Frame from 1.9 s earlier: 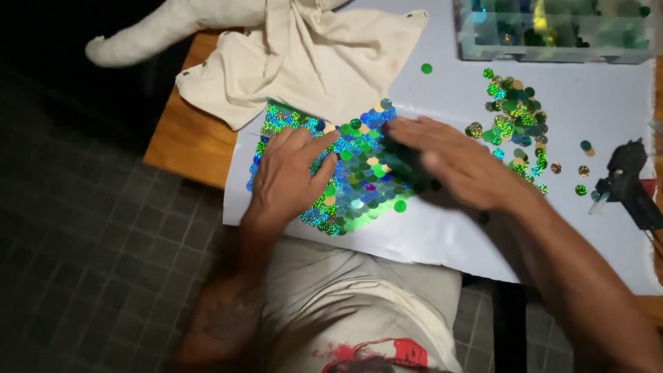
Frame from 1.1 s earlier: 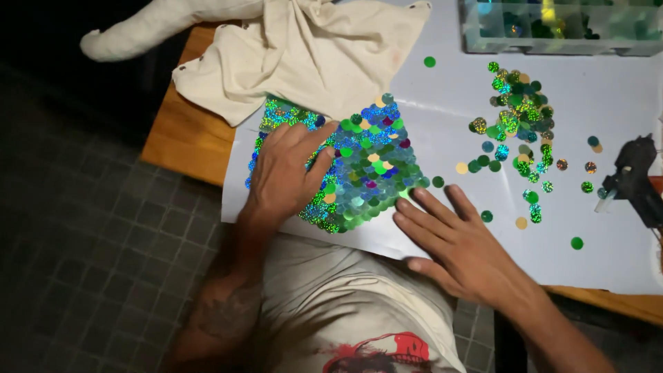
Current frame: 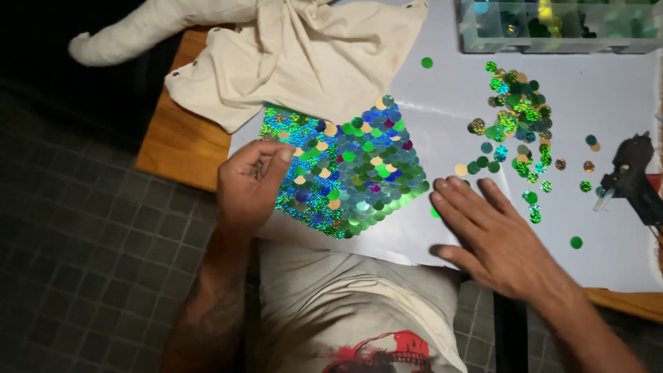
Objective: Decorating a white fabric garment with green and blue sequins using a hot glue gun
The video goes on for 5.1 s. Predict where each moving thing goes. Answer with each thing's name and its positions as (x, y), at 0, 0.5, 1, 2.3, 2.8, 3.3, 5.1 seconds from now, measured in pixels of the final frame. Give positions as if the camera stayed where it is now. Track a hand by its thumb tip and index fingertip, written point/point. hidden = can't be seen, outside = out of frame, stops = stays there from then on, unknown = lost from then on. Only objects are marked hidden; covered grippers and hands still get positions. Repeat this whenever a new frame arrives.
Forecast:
left hand: (286, 152)/(292, 156) (229, 141)/(239, 149) (227, 159)/(239, 169) unknown
right hand: (439, 252)/(433, 193) (411, 234)/(422, 165) (372, 205)/(359, 179) (312, 143)/(313, 139) (307, 140)/(304, 136) (334, 146)/(325, 145) outside

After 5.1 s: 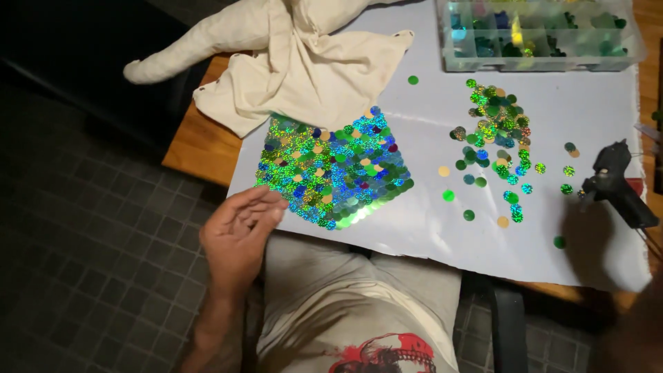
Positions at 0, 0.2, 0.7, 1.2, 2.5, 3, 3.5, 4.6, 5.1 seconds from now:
left hand: (280, 215)/(265, 186) (301, 223)/(297, 196) (275, 243)/(320, 188) (233, 228)/(310, 174) (315, 203)/(322, 202) (345, 177)/(338, 158) (347, 180)/(337, 162) (343, 172)/(339, 164) (340, 174)/(340, 160)
right hand: (650, 154)/(637, 152) (544, 172)/(543, 171) (338, 247)/(332, 250) (589, 116)/(597, 134) (586, 59)/(603, 70) (346, 166)/(348, 135) (351, 181)/(353, 153) (374, 248)/(356, 197) (379, 260)/(371, 203)

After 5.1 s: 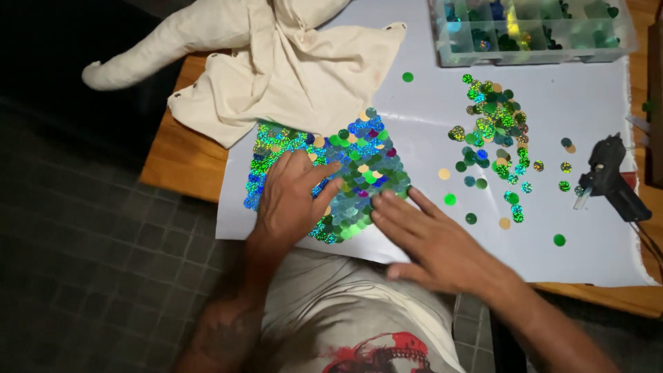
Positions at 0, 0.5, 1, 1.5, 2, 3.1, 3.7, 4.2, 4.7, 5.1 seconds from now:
white fabric garment with sequins: (314, 110) (314, 110) (314, 110) (314, 110) (327, 110) (333, 120) (336, 123) stops
left hand: (340, 181)/(339, 167) (318, 183)/(325, 167) (242, 169)/(248, 162) (273, 121)/(283, 115) (351, 105)/(367, 90) (310, 37)/(309, 29) (333, 185)/(334, 153) (355, 146)/(370, 127) (363, 120)/(387, 91) (350, 114)/(355, 94)
right hand: (388, 272)/(376, 213) (457, 235)/(458, 240) (403, 244)/(407, 212) (374, 212)/(372, 152) (383, 216)/(379, 161) (324, 204)/(341, 158) (338, 229)/(341, 173) (359, 216)/(371, 159) (350, 217)/(376, 164) (573, 180)/(590, 153)

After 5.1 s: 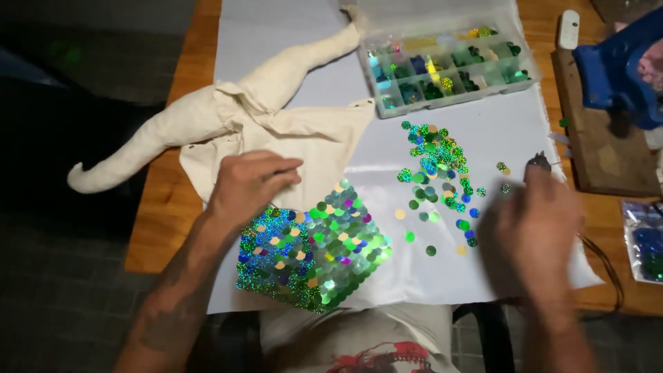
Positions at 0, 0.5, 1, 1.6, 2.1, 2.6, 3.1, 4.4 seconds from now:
black hot glue gun: (540, 176) (576, 178) (462, 186) (342, 189) (508, 146) (515, 172) (490, 170) (335, 193)
left hand: (302, 181)/(302, 166) (284, 227)/(295, 222) (304, 246)/(305, 220) (309, 257)/(308, 221) (369, 220)/(364, 224) (409, 231)/(395, 230) (396, 244)/(411, 245) (332, 254)/(330, 255)
right hand: (505, 202)/(514, 177) (550, 204)/(561, 185) (446, 212)/(457, 227) (330, 194)/(360, 215) (527, 146)/(477, 164) (539, 172)/(490, 185) (502, 171)/(462, 174) (329, 200)/(358, 218)

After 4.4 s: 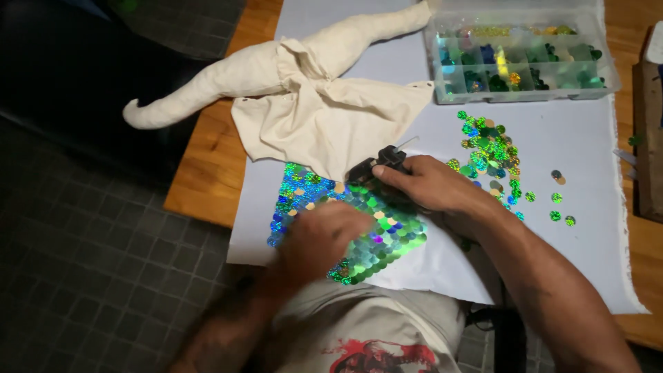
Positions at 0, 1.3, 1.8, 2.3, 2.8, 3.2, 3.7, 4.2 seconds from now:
black hot glue gun: (379, 168) (389, 158) (402, 158) (454, 150) (477, 147) (552, 133) (557, 132) (562, 129)
left hand: (372, 224)/(369, 225) (336, 175)/(338, 172) (339, 176)/(340, 175) (326, 181)/(346, 175) (322, 182)/(347, 170) (392, 200)/(397, 191) (454, 198)/(451, 185) (450, 195)/(447, 185)
right hand: (376, 171)/(400, 196) (381, 160)/(405, 189) (396, 164)/(418, 194) (458, 150)/(431, 175) (489, 147)/(450, 165) (572, 138)/(523, 137) (583, 129)/(521, 138) (590, 129)/(527, 136)

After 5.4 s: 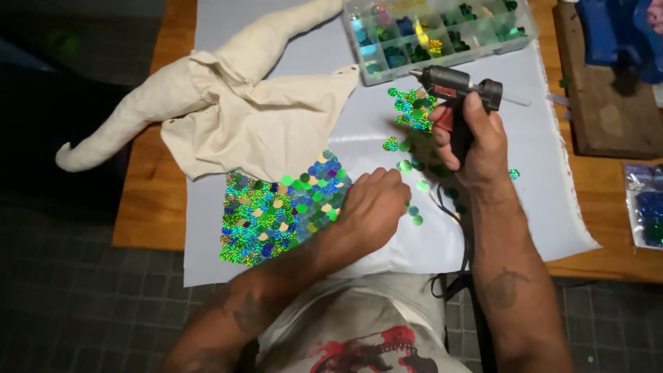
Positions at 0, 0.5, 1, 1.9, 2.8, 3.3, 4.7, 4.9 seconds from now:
black hot glue gun: (459, 95) (455, 97) (453, 99) (317, 157) (319, 155) (366, 125) (446, 83) (404, 103)
left hand: (398, 211)/(400, 204) (404, 202)/(401, 188) (416, 196)/(410, 194) (277, 179)/(279, 174) (285, 188)/(287, 187) (270, 193)/(292, 187) (424, 221)/(422, 221) (422, 227)/(424, 227)
right hand: (475, 95)/(432, 115) (467, 99)/(427, 118) (464, 99)/(426, 121) (310, 162)/(349, 180) (312, 160)/(348, 183) (367, 118)/(358, 152) (456, 79)/(419, 89) (408, 99)/(392, 126)

